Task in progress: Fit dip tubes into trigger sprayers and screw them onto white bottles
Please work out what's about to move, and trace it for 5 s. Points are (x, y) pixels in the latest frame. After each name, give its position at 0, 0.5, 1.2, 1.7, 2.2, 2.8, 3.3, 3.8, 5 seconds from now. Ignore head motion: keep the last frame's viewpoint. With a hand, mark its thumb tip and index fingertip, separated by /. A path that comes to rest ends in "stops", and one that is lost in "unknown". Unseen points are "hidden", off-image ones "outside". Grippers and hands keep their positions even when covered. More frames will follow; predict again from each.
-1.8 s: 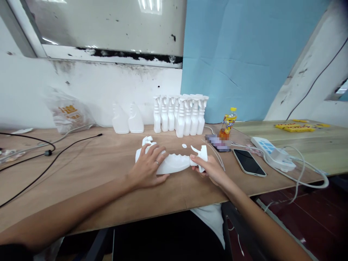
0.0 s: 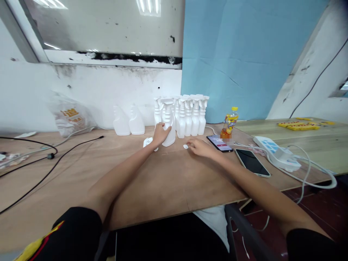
white plastic bottle: (169, 132) (175, 126) stops
white trigger sprayer: (168, 104) (176, 102) stops
white trigger sprayer: hidden hidden (150, 140) (169, 161) (178, 171) (178, 171) (178, 172) (181, 178) (182, 179)
thin white dip tube: (217, 154) (217, 154) (217, 154) (217, 154) (217, 154) (217, 154) (219, 156) (207, 143) (174, 136)
small white washer: (186, 146) (187, 146) (188, 148) (189, 154) (176, 166) hidden hidden hidden hidden
left hand: (170, 126)/(167, 125) (178, 121)/(172, 120) (169, 138)/(166, 135) (169, 167)/(173, 157) (178, 171)/(182, 168) (179, 179)/(181, 169) (177, 178)/(180, 169) (179, 185)/(184, 169) (180, 186)/(183, 175)
right hand: (189, 147)/(186, 146) (187, 148)/(186, 151) (188, 148)/(186, 148) (192, 154)/(189, 156) (186, 169)/(178, 169) (183, 175)/(178, 171) (219, 156)/(223, 159) (216, 153)/(216, 154) (183, 168)/(184, 170)

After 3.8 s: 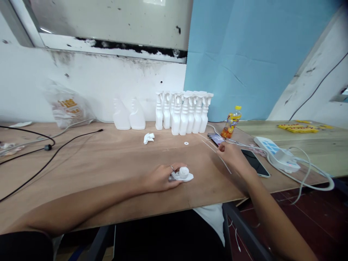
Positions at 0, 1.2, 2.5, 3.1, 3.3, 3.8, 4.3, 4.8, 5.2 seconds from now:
white plastic bottle: (136, 117) (136, 117) (138, 118) (149, 120) (148, 127) (154, 144) (156, 153) (156, 158) (157, 159)
white trigger sprayer: (182, 175) (183, 176) (223, 139) (257, 123) (249, 125) (236, 129) (205, 150) (202, 154) (201, 154)
thin white dip tube: (209, 141) (180, 133) (189, 134) (223, 127) (217, 129) (204, 140) hidden hidden hidden
left hand: (180, 182)/(185, 166) (181, 182)/(184, 172) (149, 104)/(138, 97) (155, 122)/(156, 107) (155, 133)/(159, 116) (167, 155)/(179, 139) (171, 165)/(183, 148) (173, 171)/(185, 153) (172, 172)/(184, 154)
right hand: (217, 151)/(217, 152) (185, 166)/(186, 168) (215, 148)/(218, 135) (251, 127)/(244, 125) (244, 129)/(239, 126) (234, 131)/(225, 131) (195, 155)/(197, 147) (190, 160)/(196, 149) (189, 162)/(194, 149)

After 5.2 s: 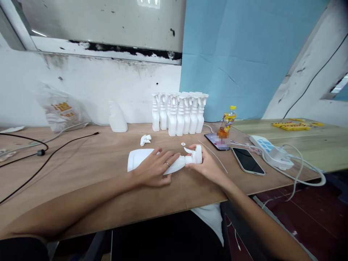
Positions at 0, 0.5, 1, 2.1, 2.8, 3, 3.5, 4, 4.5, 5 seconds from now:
white plastic bottle: (153, 161) (153, 160) (148, 162) (177, 152) (164, 124) stops
white trigger sprayer: (195, 154) (197, 153) (192, 156) (212, 122) (164, 100) stops
white trigger sprayer: (145, 139) (145, 139) (145, 139) (145, 139) (145, 139) (145, 139) (148, 138) (174, 162) (175, 169) (176, 169)
small white washer: (183, 144) (183, 144) (183, 144) (183, 144) (183, 144) (183, 145) (184, 152) (186, 160) (177, 163) hidden
left hand: (169, 174)/(180, 155) (169, 171)/(181, 153) (175, 170)/(180, 148) (166, 156)/(169, 144) (167, 132)/(160, 126) (170, 130)/(160, 124) (155, 142)/(152, 136) (174, 164)/(178, 157) (174, 168)/(181, 160) (177, 175)/(181, 165)
right hand: (185, 163)/(190, 149) (186, 163)/(191, 162) (181, 164)/(190, 167) (207, 134)/(207, 131) (183, 153)/(181, 146) (183, 153)/(181, 146) (184, 161)/(183, 160) (188, 161)/(186, 161) (186, 169)/(180, 166) (182, 172)/(180, 166)

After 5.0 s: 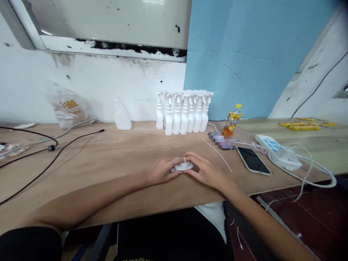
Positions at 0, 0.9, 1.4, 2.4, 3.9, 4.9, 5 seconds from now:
white plastic bottle: (123, 117) (123, 117) (123, 117) (123, 117) (123, 117) (144, 127) (145, 128)
white trigger sprayer: (183, 166) (184, 167) (184, 169) (185, 170) (181, 169) (179, 200) (183, 202)
thin white dip tube: (219, 154) (214, 149) (195, 151) (202, 129) (168, 140) (163, 167) (165, 172)
left hand: (181, 173)/(185, 163) (180, 172)/(184, 163) (181, 176)/(187, 162) (182, 176)/(189, 162) (144, 121)/(139, 115) (148, 138)/(138, 120) unknown
right hand: (186, 170)/(185, 164) (222, 157)/(223, 159) (214, 162)/(210, 161) (191, 157)/(190, 158) (187, 171)/(178, 156) (182, 213)/(167, 199) (183, 209)/(171, 198)

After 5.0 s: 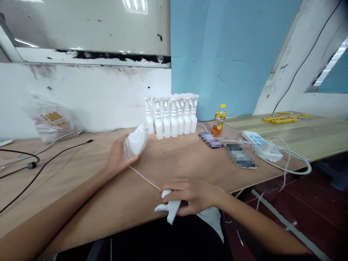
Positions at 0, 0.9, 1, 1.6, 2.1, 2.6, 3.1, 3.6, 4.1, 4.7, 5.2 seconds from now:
white plastic bottle: (133, 135) (133, 145) (133, 145) (154, 165) (155, 166) (155, 167) (155, 166) (156, 168) (144, 166) (148, 158) (141, 132)
white trigger sprayer: (170, 206) (225, 143) (224, 143) (190, 156) (190, 156) (191, 156) (192, 155) (192, 158) (188, 163) (190, 155) (140, 108)
thin white dip tube: (145, 179) (184, 141) (184, 142) hidden hidden hidden hidden hidden hidden hidden hidden
right hand: (175, 213)/(162, 204) (229, 139)/(220, 140) (228, 139)/(219, 141) (191, 157)/(188, 150) (185, 164)/(189, 149) (185, 164)/(191, 143) (185, 165)/(188, 150) (183, 166)/(188, 163) (180, 172)/(183, 166) (184, 162)/(186, 155) (192, 155)/(192, 141)

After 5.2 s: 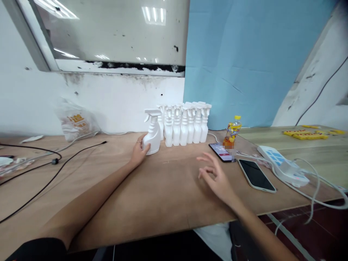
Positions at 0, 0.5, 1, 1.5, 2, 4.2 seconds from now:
white plastic bottle: (152, 139) (159, 136) (161, 134) (161, 135) (161, 135) (163, 160)
white trigger sprayer: (153, 115) (158, 112) (160, 111) (160, 110) (160, 110) (197, 143)
left hand: (151, 143)/(148, 135) (162, 141)/(154, 137) (166, 141)/(158, 138) unknown
right hand: (202, 169)/(203, 154) (195, 192)/(187, 173) (190, 194)/(183, 179) (190, 193)/(182, 185) (191, 192)/(183, 185) (194, 154)/(193, 145)

